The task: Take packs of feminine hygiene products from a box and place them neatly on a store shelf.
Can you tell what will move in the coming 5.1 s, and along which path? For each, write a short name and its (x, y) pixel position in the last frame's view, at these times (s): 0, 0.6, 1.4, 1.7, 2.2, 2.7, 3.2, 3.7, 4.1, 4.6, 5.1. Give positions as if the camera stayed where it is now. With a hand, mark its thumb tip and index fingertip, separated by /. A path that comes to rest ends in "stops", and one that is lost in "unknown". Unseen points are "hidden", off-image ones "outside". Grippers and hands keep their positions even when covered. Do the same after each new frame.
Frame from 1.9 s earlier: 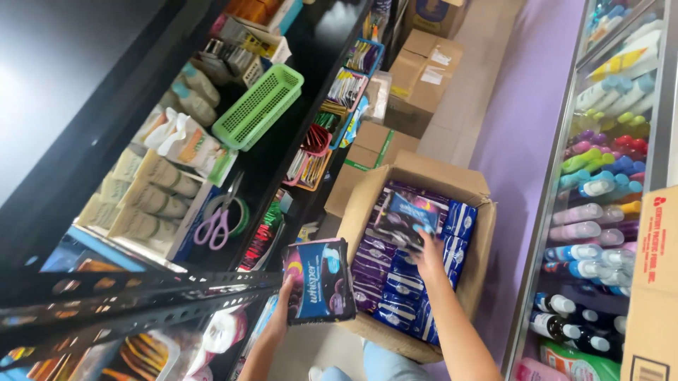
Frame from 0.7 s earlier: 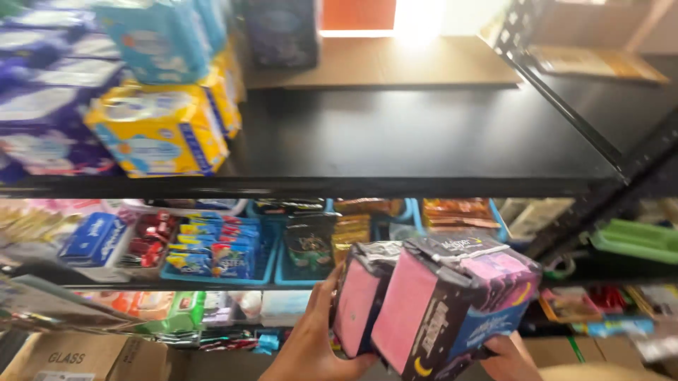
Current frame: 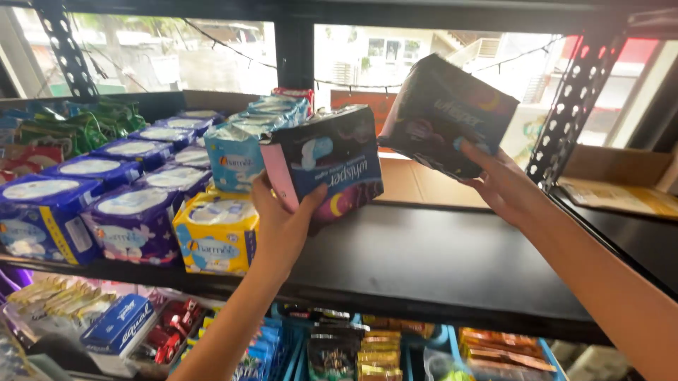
dark Whisper pad pack: (323, 164) (358, 69) (332, 76) (341, 76) (350, 82) (376, 98) (367, 44) (342, 90) (341, 89) (346, 94) hidden
dark Whisper pad pack: (447, 116) (398, 73) (360, 89) (354, 88) (341, 85) (321, 79) (321, 79) hidden hidden hidden hidden
left hand: (323, 193)/(280, 171) (358, 75)/(316, 70) (331, 93)/(298, 92) (335, 91)/(306, 85) (332, 93)/(315, 76) (363, 83)/(338, 60) (346, 76)/(307, 65) (366, 134)/(347, 107) (358, 149)/(347, 111) (373, 138)/(377, 122) (505, 187)/(508, 191)
right hand: (470, 145)/(462, 139) (385, 94)/(391, 88) (350, 102)/(356, 97) (370, 79)/(387, 85) (380, 91)/(377, 57) (392, 80)/(379, 56) (412, 46)/(403, 35) (367, 86)/(382, 67) (358, 81)/(374, 75) (401, 125)/(412, 111) outside/(582, 348)

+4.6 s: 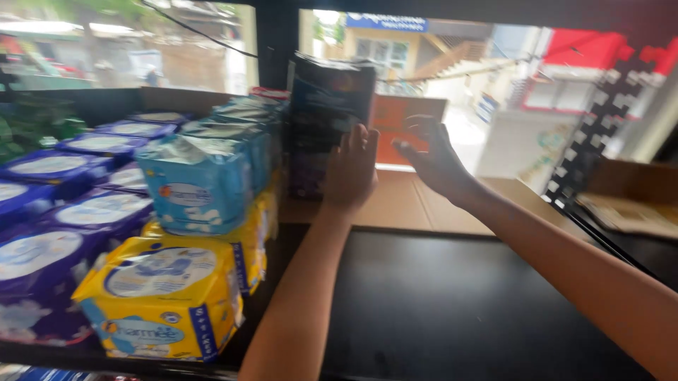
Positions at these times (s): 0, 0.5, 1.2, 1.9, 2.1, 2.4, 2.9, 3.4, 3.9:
left hand: (365, 154)/(370, 135) (549, 235)/(556, 242) unknown
right hand: (402, 139)/(415, 120) outside outside outside outside outside outside outside outside

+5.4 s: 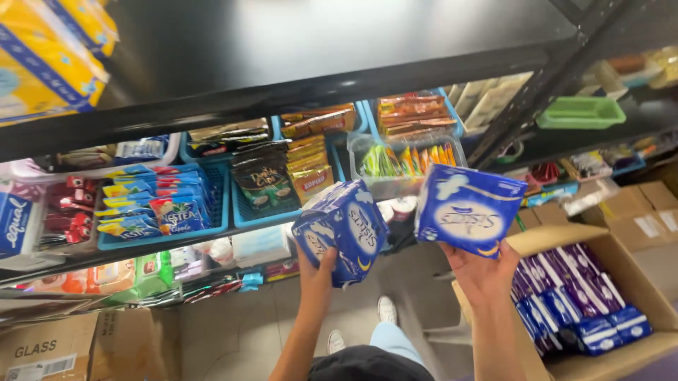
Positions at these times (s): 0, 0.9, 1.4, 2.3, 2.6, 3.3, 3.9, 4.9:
blue Sisters pad pack: (341, 231) (179, 65) (225, 7) outside outside outside outside outside
blue Sisters pad pack: (469, 210) (432, 22) outside outside outside outside outside outside
left hand: (327, 249)/(310, 227) (250, 131)/(138, 10) (242, 56)/outside outside outside (274, 9)/outside (267, 4)/outside outside
right hand: (506, 240)/(478, 210) (459, 68)/(457, 10) outside outside outside outside outside outside

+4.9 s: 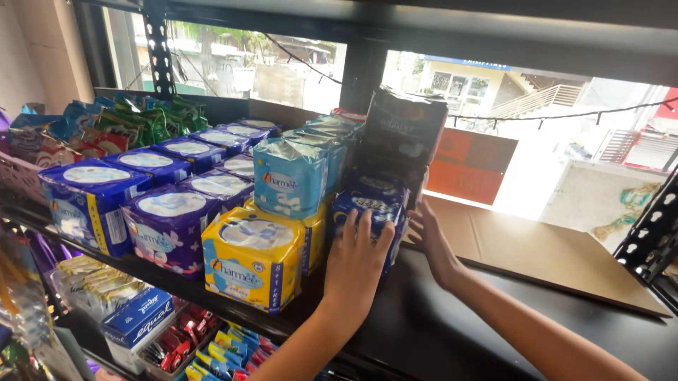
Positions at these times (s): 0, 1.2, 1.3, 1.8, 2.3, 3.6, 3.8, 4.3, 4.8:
blue Sisters pad pack: (369, 224) (370, 242) stops
blue Sisters pad pack: (378, 190) (387, 207) stops
left hand: (376, 250)/(388, 221) (419, 292)/(424, 283) (439, 343)/(450, 334) outside outside outside outside outside outside
right hand: (426, 210)/(420, 202) outside outside outside unknown

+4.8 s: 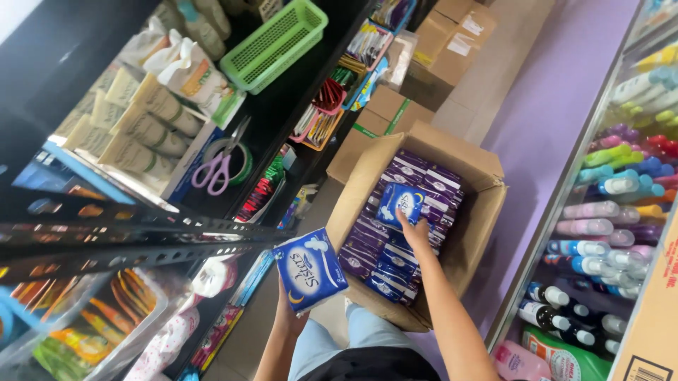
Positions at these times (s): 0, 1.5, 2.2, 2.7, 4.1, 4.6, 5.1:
blue Sisters pad pack: (309, 270) outside outside outside hidden outside outside
blue Sisters pad pack: (402, 206) outside outside outside hidden hidden hidden
left hand: (279, 271)/(303, 260) outside outside unknown
right hand: (398, 212)/(414, 218) outside unknown

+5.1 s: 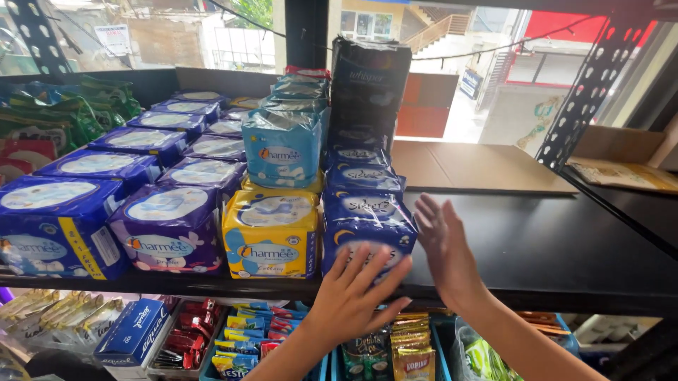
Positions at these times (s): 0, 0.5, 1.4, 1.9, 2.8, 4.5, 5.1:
blue Sisters pad pack: (368, 231) (332, 249) stops
blue Sisters pad pack: hidden hidden outside outside outside (440, 371) (318, 66)
blue Sisters pad pack: hidden hidden outside outside outside (603, 282) (393, 111)
left hand: (405, 301)/(403, 259) outside outside outside outside outside/(416, 379) (328, 118)/(286, 11)
right hand: (451, 206)/(418, 202) outside outside outside outside (648, 367)/(632, 301) (398, 122)/(400, 108)

